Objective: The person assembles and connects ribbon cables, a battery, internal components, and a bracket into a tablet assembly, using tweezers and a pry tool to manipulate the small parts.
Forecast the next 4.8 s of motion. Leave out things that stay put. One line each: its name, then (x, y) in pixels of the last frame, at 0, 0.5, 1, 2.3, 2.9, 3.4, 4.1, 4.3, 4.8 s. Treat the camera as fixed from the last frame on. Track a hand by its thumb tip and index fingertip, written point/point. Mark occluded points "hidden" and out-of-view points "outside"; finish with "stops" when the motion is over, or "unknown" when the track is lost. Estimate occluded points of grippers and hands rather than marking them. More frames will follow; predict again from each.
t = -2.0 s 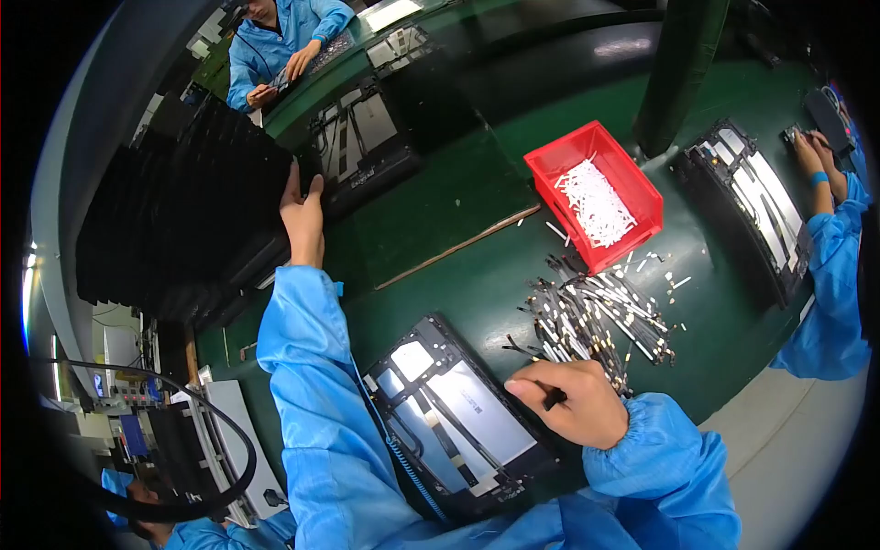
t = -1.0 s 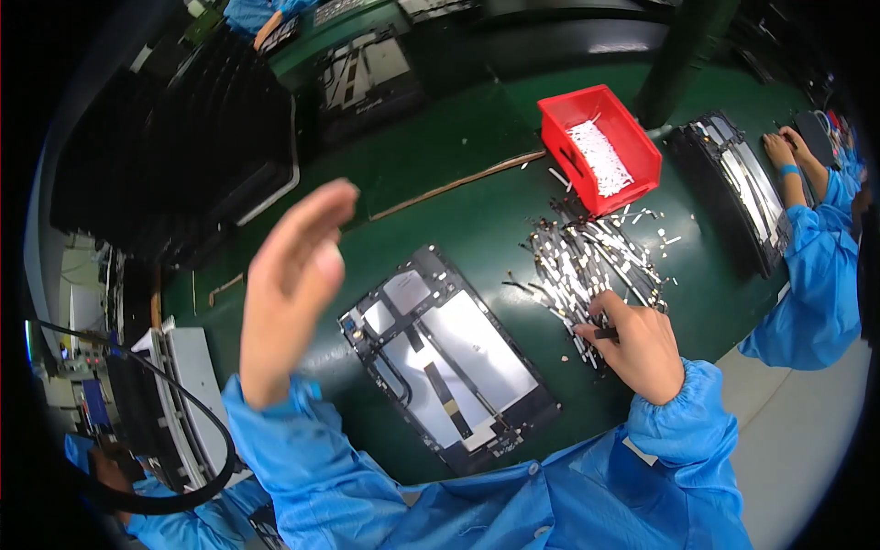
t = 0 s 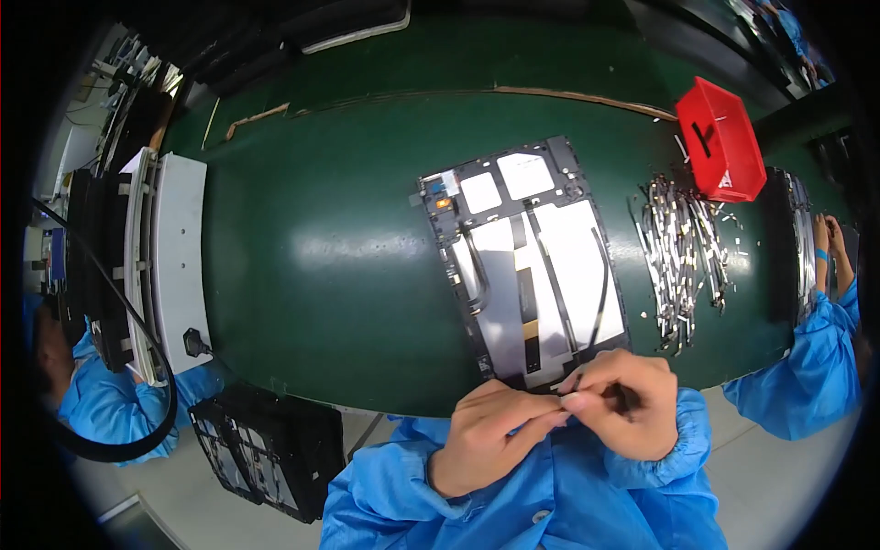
thin black ribbon cable: (602, 300) (580, 356) hidden (523, 294) (483, 408) (488, 400) (485, 397) (507, 408) (482, 429)
black pry tool: (617, 399) (583, 393) (538, 383) (513, 374) (522, 392) (531, 409) (547, 409) (561, 399) hidden
left hand: (563, 416)/(560, 407) (481, 427)/(488, 382) (415, 402)/(474, 408) (486, 377)/(485, 355) (477, 378)/(468, 349) (480, 413)/(480, 396) (477, 408)/(480, 392) (492, 407)/(496, 390) (495, 381)/(506, 371)
right hand: (563, 400)/(574, 388) (531, 390)/(540, 377) (520, 386)/(524, 374) (514, 381)/(517, 363) (501, 398)/(499, 382) (497, 404)/(503, 382) (502, 412)/(495, 393) (514, 398)/(506, 377) (769, 180)/(769, 168)

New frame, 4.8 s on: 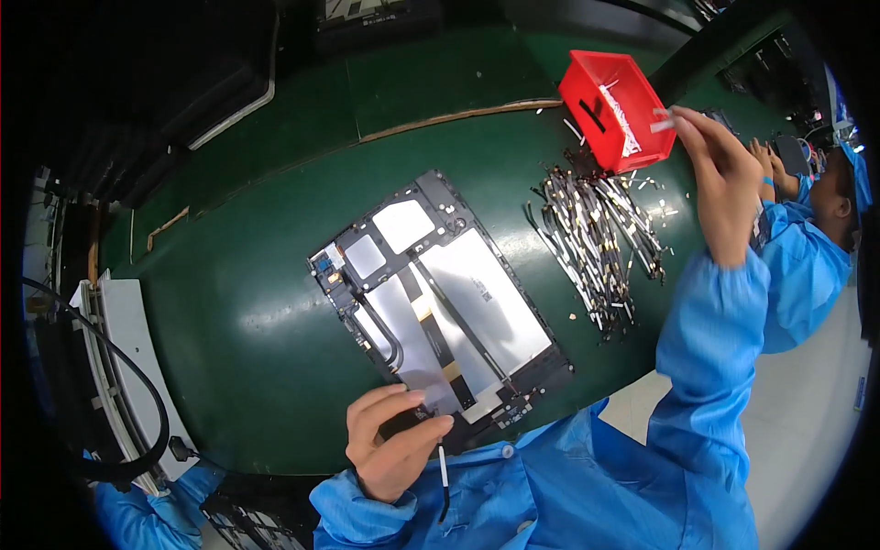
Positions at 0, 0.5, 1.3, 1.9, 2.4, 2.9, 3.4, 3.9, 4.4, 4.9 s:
open tablet assembly: (437, 311) (437, 311) (437, 311) (437, 311) (437, 311) (437, 311) (437, 311) (429, 313) (443, 274) (367, 9)
thin black ribbon cable: (443, 467) (416, 419) (410, 396) (442, 377) (436, 367) (427, 341) (428, 336) (423, 350) hidden hidden
left hand: (441, 421)/(442, 413) (425, 390)/(422, 385) (430, 387)/(424, 381) (433, 355)/(426, 348) (432, 354)/(419, 343) (447, 426)/(421, 360) (415, 357)/(410, 306) (422, 415)/(387, 376) (413, 442)/(332, 356) (316, 31)/(308, 19)
right hand: (678, 132)/(676, 119) (505, 403)/(478, 391) (486, 423)/(458, 406) (487, 423)/(459, 410) (480, 423)/(457, 407) (478, 430)/(462, 415) (461, 472)/(451, 407) (524, 338)/(539, 284) (549, 333)/(557, 295) (574, 288)/(588, 287)

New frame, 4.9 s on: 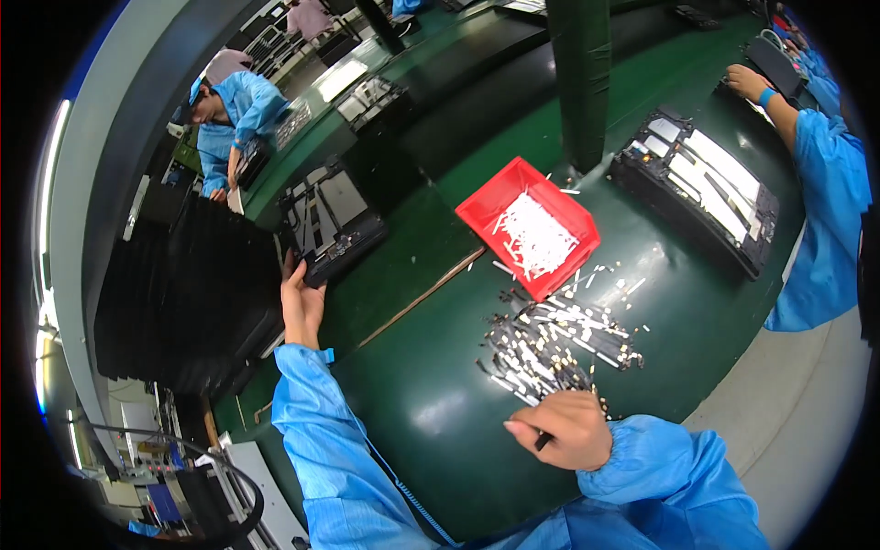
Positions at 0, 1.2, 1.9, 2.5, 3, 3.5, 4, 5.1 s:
open tablet assembly: (701, 186) (701, 186) (708, 265) (441, 441) (448, 442) stops
thin black ribbon cable: hidden hidden hidden hidden hidden (579, 317) (409, 519) (499, 489)
black pry tool: (545, 440) (786, 244) hidden hidden hidden (624, 378) outside (494, 518)
left hand: (302, 262)/(295, 245) (667, 272)/(652, 252) (699, 309)/(654, 284) (404, 519)/(405, 491) (445, 510)/(436, 490) (430, 546)/(386, 517) outside/(470, 535) outside/(466, 525)
right hand: (512, 424)/(524, 420) (778, 220)/(760, 233) (767, 290)/(747, 268) (591, 402)/(588, 386) (571, 369)/(586, 355) (575, 373)/(581, 363) outside/(439, 544) (474, 516)/(471, 509)

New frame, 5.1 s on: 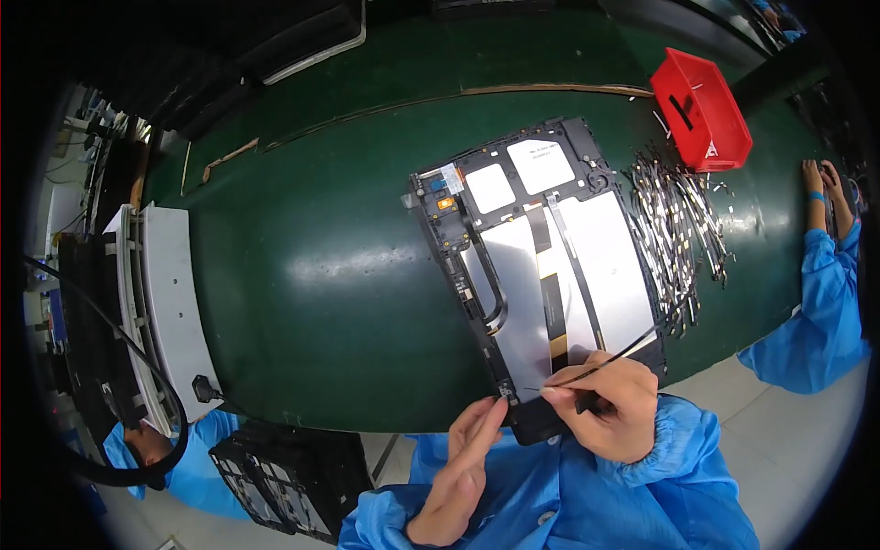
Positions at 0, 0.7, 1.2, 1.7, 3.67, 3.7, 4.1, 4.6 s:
thin black ribbon cable: (612, 357) (579, 308) (556, 308) (540, 309) (522, 405) (526, 405) (474, 449) (446, 421)
black pry tool: (588, 401) (551, 395) (545, 398) (541, 399) hidden hidden hidden hidden
left hand: (479, 466)/(510, 410) (509, 400)/(494, 387) (497, 399)/(489, 387) (512, 396)/(497, 389) (506, 435)/(496, 408) (514, 439)/(508, 412) (506, 422)/(500, 419) (499, 384)/(491, 379)
right hand: (547, 396)/(557, 383) (544, 405)/(548, 381) (543, 409)/(541, 385) (540, 409)/(537, 383) (547, 453)/(537, 445) (551, 460)/(541, 451) (780, 135)/(776, 125) (650, 331)/(638, 306)

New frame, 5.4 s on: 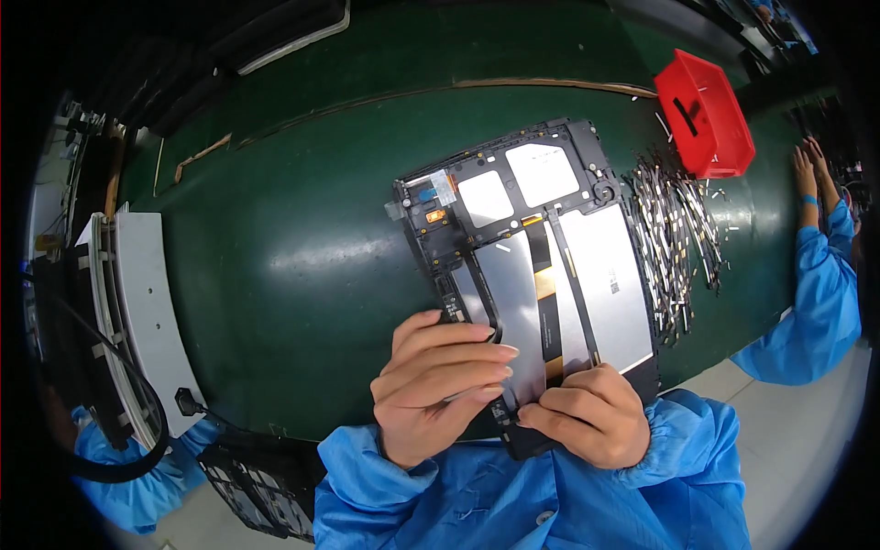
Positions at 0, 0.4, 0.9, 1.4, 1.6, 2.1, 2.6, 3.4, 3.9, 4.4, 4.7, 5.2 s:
open tablet assembly: (529, 275) (529, 275) (529, 275) (529, 275) (529, 275) (529, 275) (529, 275) (514, 293) (483, 92) outside outside outside
thin black ribbon cable: (461, 395) (524, 364) (519, 362) (517, 357) (517, 339) (520, 319) (492, 319) (447, 319) (347, 119) hidden hidden hidden
black pry tool: hidden hidden hidden hidden hidden hidden hidden hidden (709, 331) (704, 338) (704, 340) (656, 309)
left hand: (503, 383)/(501, 365) (524, 335)/(528, 327) unknown
right hand: (547, 429)/(531, 408) (547, 426)/(529, 408) (547, 428)/(528, 409) (539, 423)/(532, 409) (537, 425)/(529, 410) (562, 447)/(567, 418) (515, 472)/(527, 401) (615, 351)/(612, 294) (687, 312)/(694, 296) (696, 309)/(697, 315) (696, 313)/(697, 319) (649, 309)/(667, 297)

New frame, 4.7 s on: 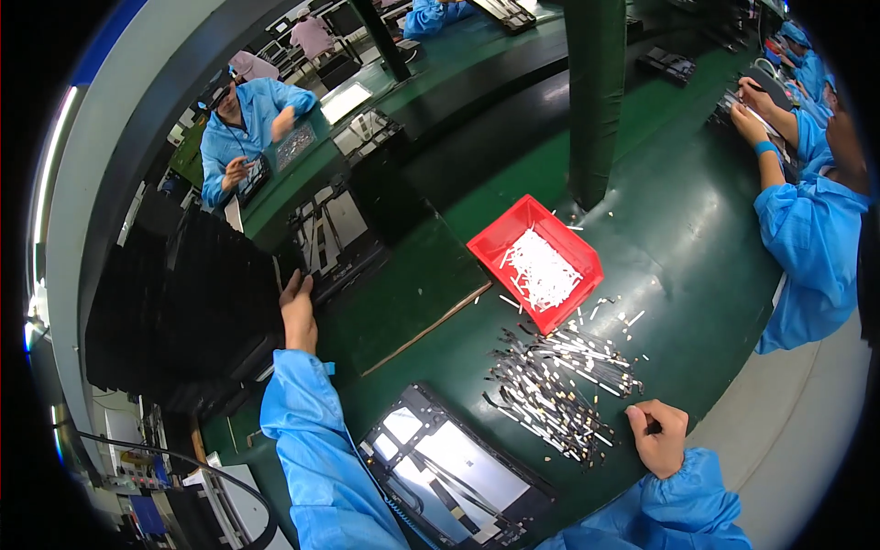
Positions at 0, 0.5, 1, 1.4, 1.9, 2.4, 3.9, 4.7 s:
thin black ribbon cable: hidden hidden hidden hidden (472, 536) hidden (476, 474) (451, 478)
black pry tool: (652, 426) (566, 441) (574, 437) (550, 514) (515, 544) (506, 528) (476, 522) (470, 529)
left hand: (308, 277)/(296, 267) (299, 331)/(306, 301) outside/(480, 539) (517, 535)/(516, 505) (500, 544)/(506, 542) outside/(446, 528) (463, 531)/(447, 524) (464, 533)/(455, 527)
right hand: (630, 411)/(635, 414) (559, 444)/(574, 427) (562, 443)/(568, 435) (505, 521)/(512, 514) (481, 549)/(482, 541) (475, 531)/(476, 523) (477, 529)/(471, 519) (475, 534)/(467, 522)

